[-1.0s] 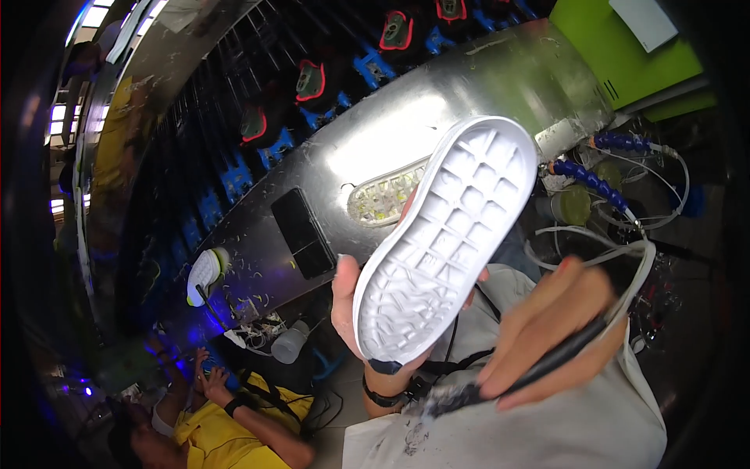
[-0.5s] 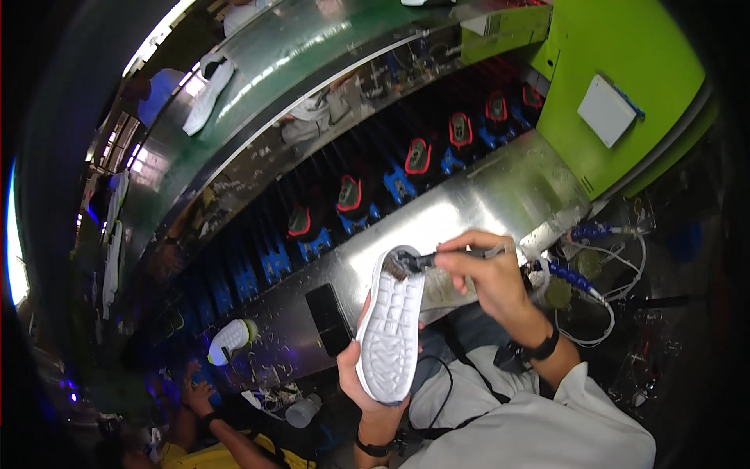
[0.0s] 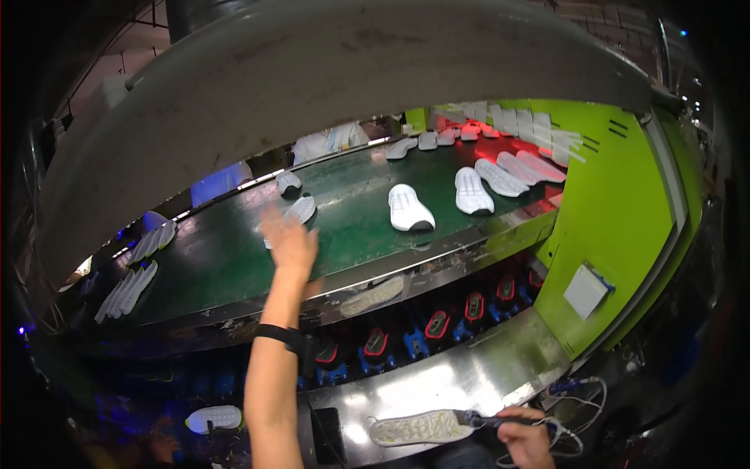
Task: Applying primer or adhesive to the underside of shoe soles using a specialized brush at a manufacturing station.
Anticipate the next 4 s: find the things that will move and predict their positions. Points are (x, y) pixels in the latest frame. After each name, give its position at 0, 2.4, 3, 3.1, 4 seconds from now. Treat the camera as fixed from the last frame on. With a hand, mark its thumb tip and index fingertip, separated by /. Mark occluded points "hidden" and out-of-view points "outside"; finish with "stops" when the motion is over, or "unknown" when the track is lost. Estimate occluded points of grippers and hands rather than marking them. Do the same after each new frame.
black adhesive brush with hose: (498, 421) (402, 463) outside outside outside
white shoe sole with dark tip: (295, 216) outside (404, 449) (405, 449) (365, 443)
left hand: (313, 233)/(287, 209) outside/(382, 466) (353, 453)/(384, 428) (352, 451)/(393, 426) (310, 455)/(362, 424)
right hand: (503, 429)/(504, 414) (397, 463)/(397, 448) outside outside outside

